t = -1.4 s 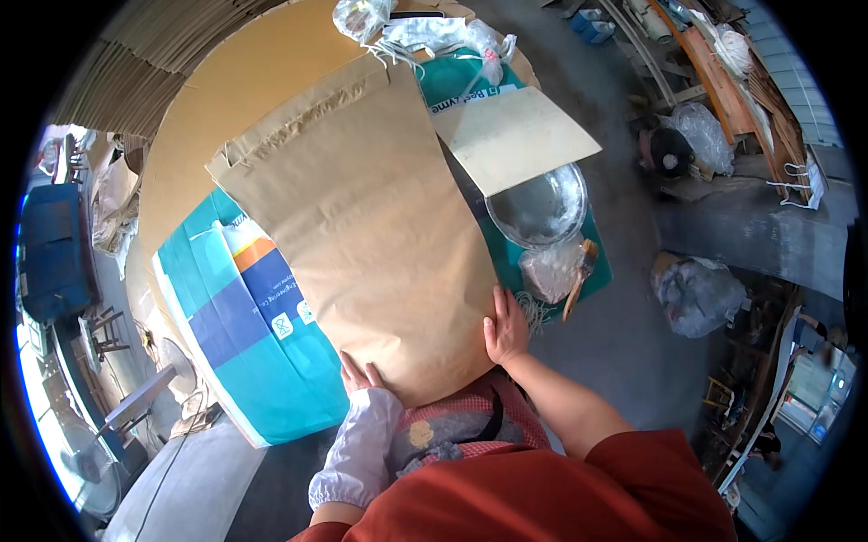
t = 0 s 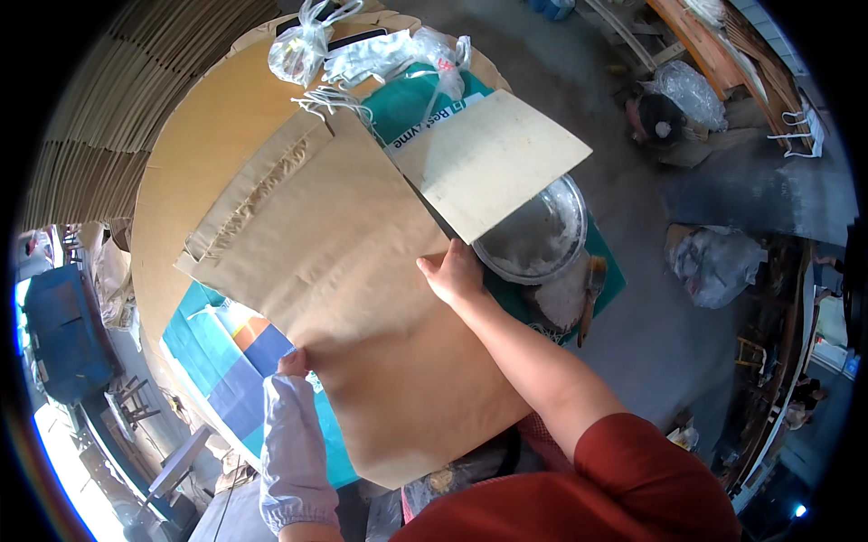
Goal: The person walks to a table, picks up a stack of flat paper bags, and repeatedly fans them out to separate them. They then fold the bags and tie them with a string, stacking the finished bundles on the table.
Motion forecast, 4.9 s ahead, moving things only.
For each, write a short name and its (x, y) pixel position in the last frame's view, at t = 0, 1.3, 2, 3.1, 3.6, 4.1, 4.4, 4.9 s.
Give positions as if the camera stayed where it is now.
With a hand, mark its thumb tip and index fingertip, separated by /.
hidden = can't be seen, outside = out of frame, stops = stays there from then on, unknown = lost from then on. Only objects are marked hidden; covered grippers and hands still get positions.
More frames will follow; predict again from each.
stack of brown paper bags: (359, 291) (305, 353) stops
cream rectangular board: (491, 163) (498, 159) (514, 182) stops
translucent plastic tying string: (431, 104) (431, 104) (431, 104) (502, 177) (432, 274) (363, 374) (371, 351) (384, 334)
left hand: (302, 348)/(307, 355) (275, 322)/(283, 321) (280, 325)/(285, 324) (309, 385)/(310, 390) (333, 423)/(329, 435) (242, 442)/(248, 455) (164, 451)/(169, 458) (358, 340)/(369, 345)
right hand: (424, 260)/(458, 234) (582, 154)/(576, 147) (461, 145)/(453, 145) (469, 240)/(470, 243) (437, 297)/(435, 296) (351, 387)/(351, 385) (403, 315)/(404, 317) (397, 318)/(398, 320)

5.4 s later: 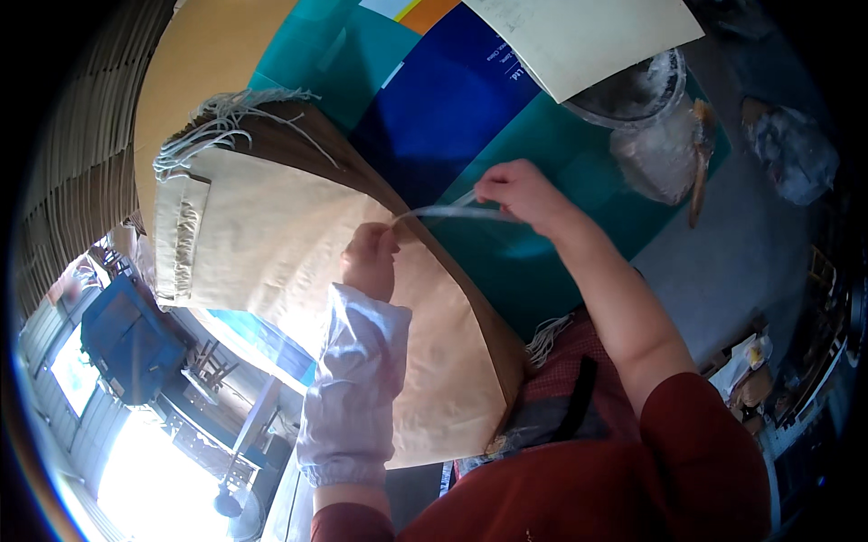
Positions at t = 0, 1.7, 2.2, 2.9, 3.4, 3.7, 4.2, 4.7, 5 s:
translucent plastic tying string: (420, 213) (436, 259) (399, 215) (404, 240) (394, 321) (368, 289) (441, 244) (433, 240) (430, 236)
left hand: (388, 229)/(386, 225) (416, 265)/(416, 246) (399, 243)/(410, 238) (383, 241)/(403, 250) (397, 369)/(387, 382) (353, 309)/(374, 335) (421, 261)/(422, 248) (431, 245)/(432, 237) (423, 235)/(428, 235)
right hand: (475, 193)/(476, 201) (411, 238)/(419, 233) (417, 225)/(413, 230) (446, 239)/(450, 234) (426, 406)/(438, 377) (417, 310)/(447, 296) (418, 249)/(444, 260) (425, 227)/(432, 230) (460, 233)/(467, 230)

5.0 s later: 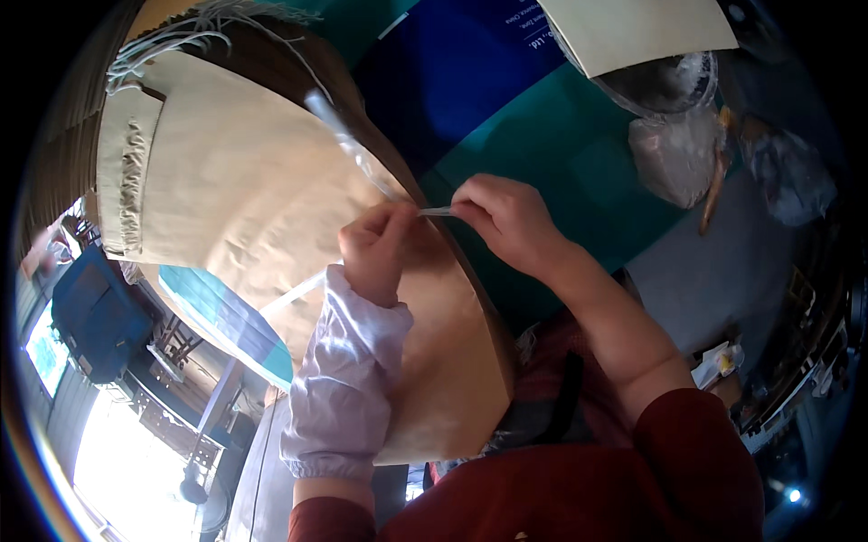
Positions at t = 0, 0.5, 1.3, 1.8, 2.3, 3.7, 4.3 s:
translucent plastic tying string: (420, 211) (425, 223) (412, 219) (409, 217) (409, 224) (341, 247) (341, 247)
left hand: (410, 210)/(416, 210) (402, 214)/(408, 205) (395, 211)/(406, 197) (406, 215)/(411, 199) (407, 258)/(405, 254) (299, 287)/(302, 302) (296, 293)/(304, 302)
right hand: (455, 211)/(464, 208) (459, 258)/(454, 254) (421, 203)/(414, 197) (426, 197)/(420, 186) (429, 189)/(424, 188) (441, 128)/(468, 154) (440, 126)/(468, 149)

